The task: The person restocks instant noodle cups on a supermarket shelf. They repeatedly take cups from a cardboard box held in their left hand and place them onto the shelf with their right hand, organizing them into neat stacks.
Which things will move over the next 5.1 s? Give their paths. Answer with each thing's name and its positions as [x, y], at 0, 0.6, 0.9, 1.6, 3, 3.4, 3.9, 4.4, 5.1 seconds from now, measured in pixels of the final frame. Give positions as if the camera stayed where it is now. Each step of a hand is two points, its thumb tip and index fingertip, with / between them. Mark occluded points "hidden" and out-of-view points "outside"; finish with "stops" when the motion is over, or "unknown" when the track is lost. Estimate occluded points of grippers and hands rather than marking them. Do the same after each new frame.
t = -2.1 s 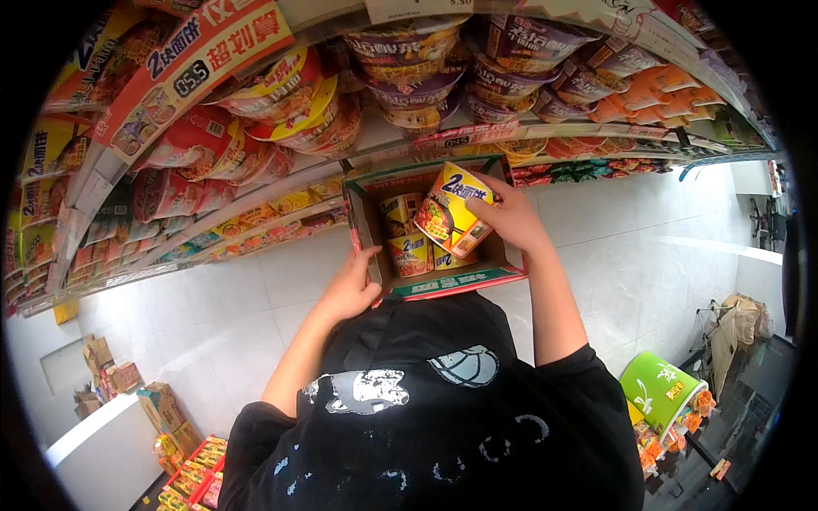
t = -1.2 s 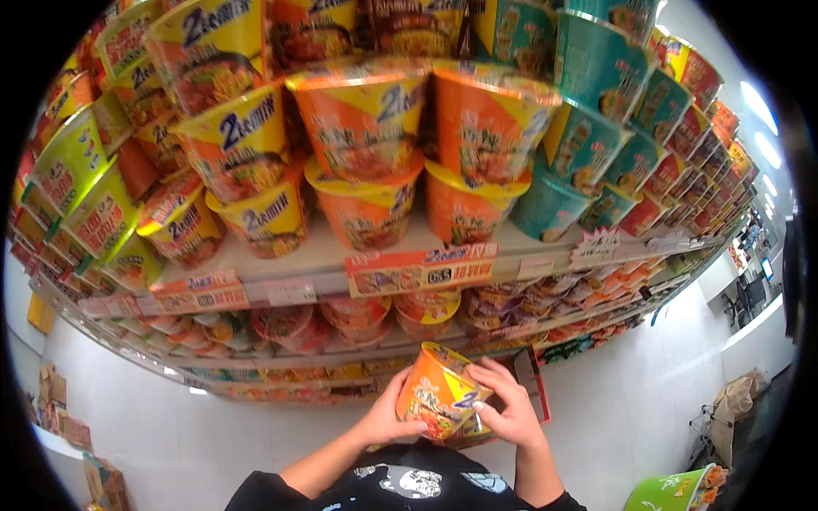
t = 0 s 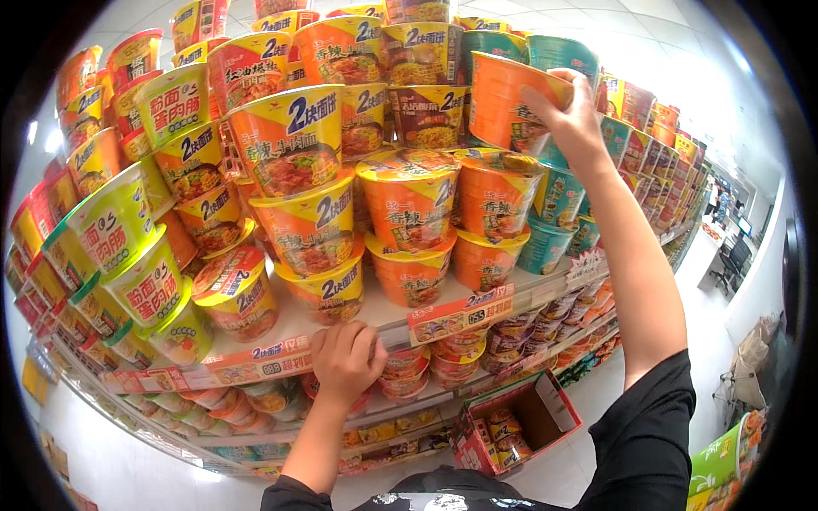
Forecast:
orange instant noodle cup with yellow lid: [515, 105] [496, 125] [489, 126] hidden [506, 114] hidden hidden hidden hidden
orange instant noodle cup with yellow lid: [343, 52] [343, 52] [343, 52] [333, 50] [397, 124] [386, 126] hidden hidden hidden
left hand: [374, 341]/[370, 332] [373, 342]/[369, 333] [375, 341]/[371, 334] [377, 343]/[375, 337] [376, 341]/[371, 333] [373, 342]/[368, 335] [354, 339]/[350, 327] [406, 390]/[405, 376] [465, 451]/[444, 434]
right hand: [520, 91]/[547, 72] [492, 112]/[533, 71] [461, 87]/[486, 32] [325, 44]/[345, 8] [388, 111]/[407, 73] [412, 115]/[424, 61] [546, 384]/[552, 367] [515, 444]/[516, 434] [488, 427]/[483, 423]

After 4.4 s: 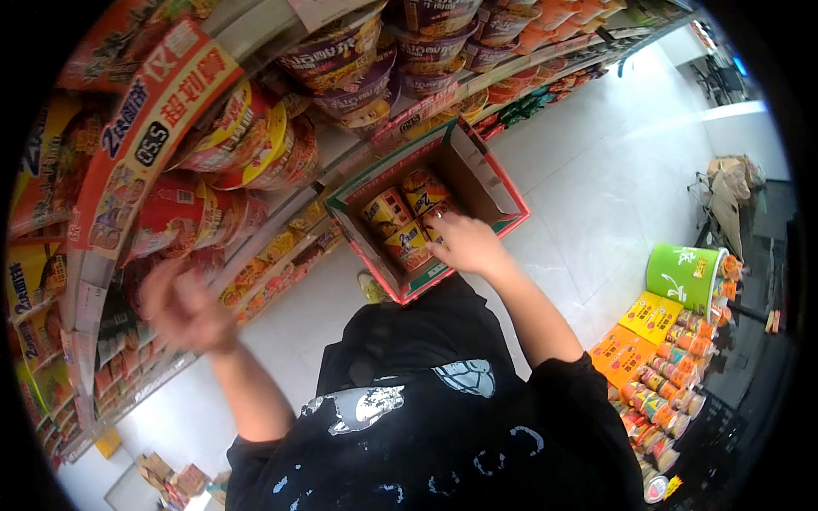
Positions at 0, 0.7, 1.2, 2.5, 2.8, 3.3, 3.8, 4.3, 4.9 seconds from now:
left hand: [193, 276]/[175, 264] [364, 265]/[332, 245] [361, 266]/[329, 243] [365, 264]/[332, 244] [363, 265]/[331, 244] [364, 265]/[331, 247] [372, 258]/[340, 236] [373, 255]/[344, 231] [373, 236]/[340, 219]
right hand: [432, 244]/[434, 226] [414, 192]/[407, 186] [384, 253]/[400, 226] [391, 251]/[409, 224] [392, 254]/[407, 219] [384, 253]/[411, 211] [391, 252]/[415, 216] [396, 236]/[405, 200] [454, 206]/[434, 177]

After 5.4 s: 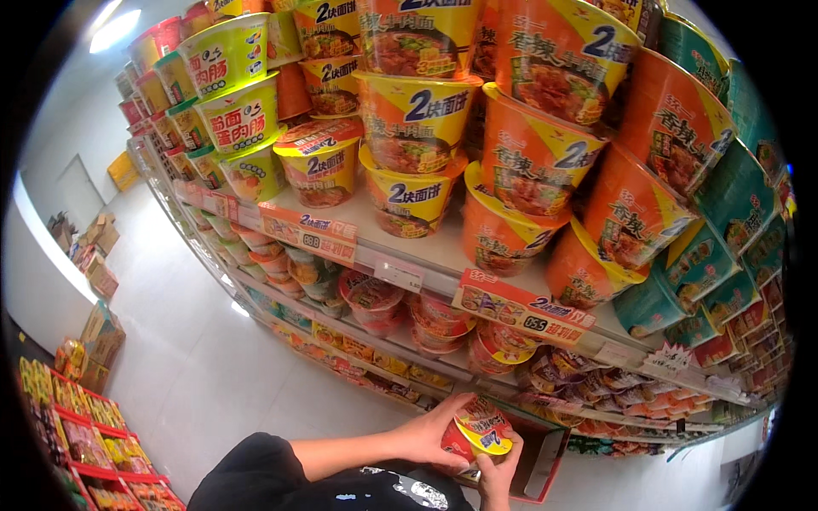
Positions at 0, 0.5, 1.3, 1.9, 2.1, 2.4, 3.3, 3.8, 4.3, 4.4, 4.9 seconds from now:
red instant noodle cup with yellow lid: [477, 432] [456, 393] outside outside outside outside hidden hidden hidden hidden hidden
orange instant noodle cup with yellow lid: [457, 427] [457, 427] [457, 427] [457, 427] [457, 427] [457, 427] [457, 427] [457, 427] [453, 431] [448, 431] [443, 438]
left hand: [464, 460]/[470, 392] [401, 444]/[416, 364] unknown
right hand: [476, 456]/[504, 430] [490, 455]/[513, 440] [460, 458]/[466, 461] [456, 459]/[462, 460] [456, 460]/[462, 461] [458, 461]/[462, 466] [454, 461]/[456, 467] [447, 467]/[458, 463] [451, 439]/[461, 424] [448, 437]/[456, 420] [451, 429]/[462, 415]

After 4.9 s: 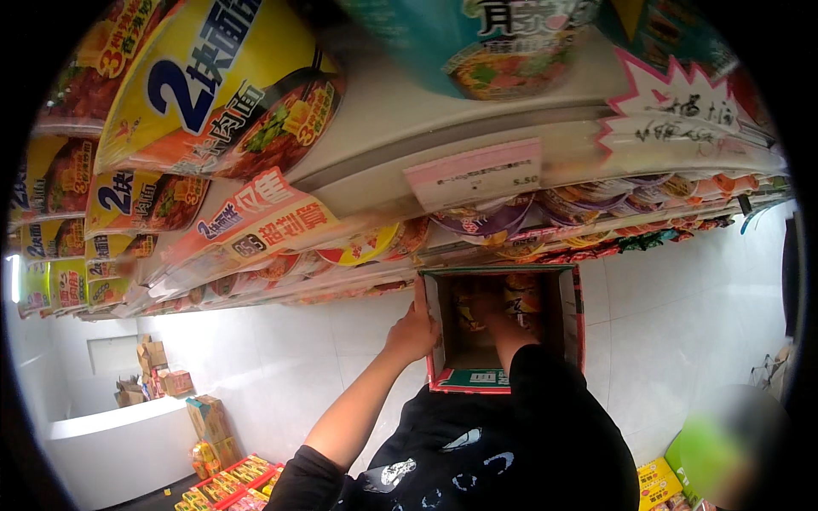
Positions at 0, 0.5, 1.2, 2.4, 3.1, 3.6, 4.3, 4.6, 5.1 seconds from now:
orange instant noodle cup with yellow lid: [473, 310] [474, 309] [458, 327] [293, 358] hidden hidden hidden hidden hidden
left hand: [431, 323]/[412, 278] [435, 319]/[416, 274] [422, 343]/[403, 273] [264, 411]/[249, 292] unknown
right hand: [474, 297]/[478, 275] [478, 291]/[485, 285] [507, 335]/[510, 316] [308, 425]/[358, 325] [453, 351]/[477, 335] [449, 348]/[468, 341] [448, 352]/[465, 346] [449, 354]/[468, 351] [433, 375]/[449, 359]

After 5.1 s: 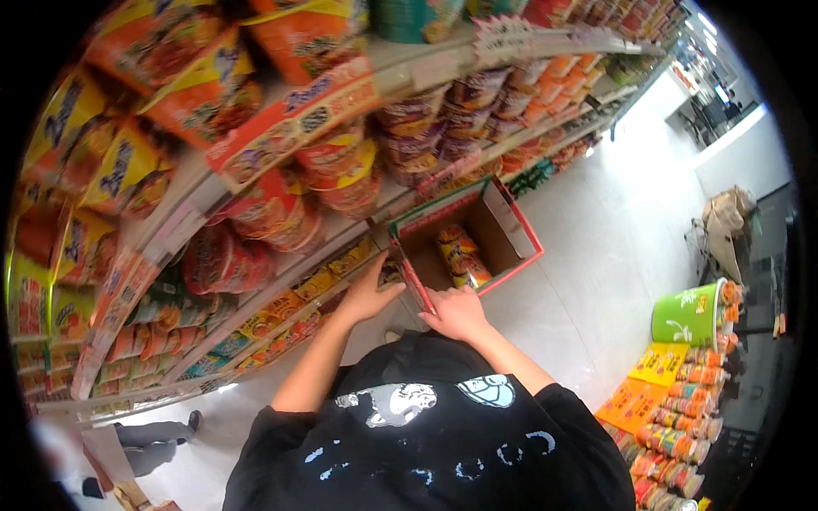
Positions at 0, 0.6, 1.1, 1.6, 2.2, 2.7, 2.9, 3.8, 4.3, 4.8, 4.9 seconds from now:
orange instant noodle cup with yellow lid: [455, 241] [455, 241] [448, 259] [443, 259] [420, 264] [456, 248] [453, 252] [451, 205] [472, 178] outside hidden
left hand: [403, 287]/[384, 249] [415, 292]/[405, 265] [408, 300]/[403, 272] [402, 300]/[396, 275] [401, 291]/[396, 266] [424, 264]/[393, 240] [467, 273]/[418, 225] [495, 244]/[445, 228] [458, 250]/[431, 204] [183, 269]/[122, 264] [176, 280]/[122, 273]
right hand: [424, 315]/[430, 296] [445, 250]/[454, 243] [441, 261]/[439, 247] [441, 264]/[448, 235] [426, 272]/[431, 234] [479, 269]/[459, 205] [486, 272]/[451, 215] [509, 219]/[450, 192] [530, 194]/[477, 162] outside unknown

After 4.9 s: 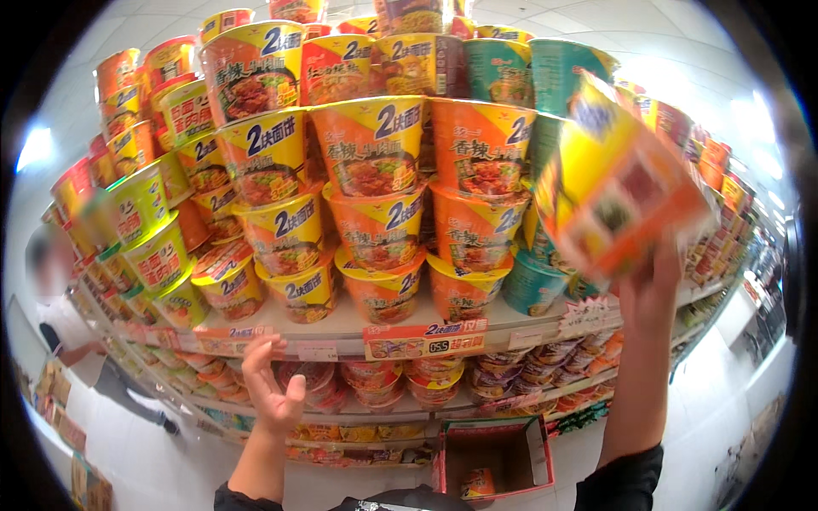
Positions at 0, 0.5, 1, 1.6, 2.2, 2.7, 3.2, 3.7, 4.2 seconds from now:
orange instant noodle cup with yellow lid: [620, 183] [488, 47] [490, 58] [488, 57] [440, 55] [440, 55] hidden hidden hidden
left hand: [302, 379]/[270, 346] [304, 344]/[293, 328] [305, 343]/[300, 335] [306, 343]/[302, 340] [308, 345]/[304, 342] [308, 345]/[304, 343] [302, 344]/[299, 339] [273, 326]/[272, 319] [446, 471]/[447, 444]
right hand: [654, 217]/[646, 185] [482, 37]/[531, 45] [472, 53]/[557, 56] [478, 55]/[560, 51] [218, 77]/[258, 22] [230, 77]/[309, 21] [360, 213]/[388, 151] [495, 471]/[505, 465] [470, 480]/[476, 478]

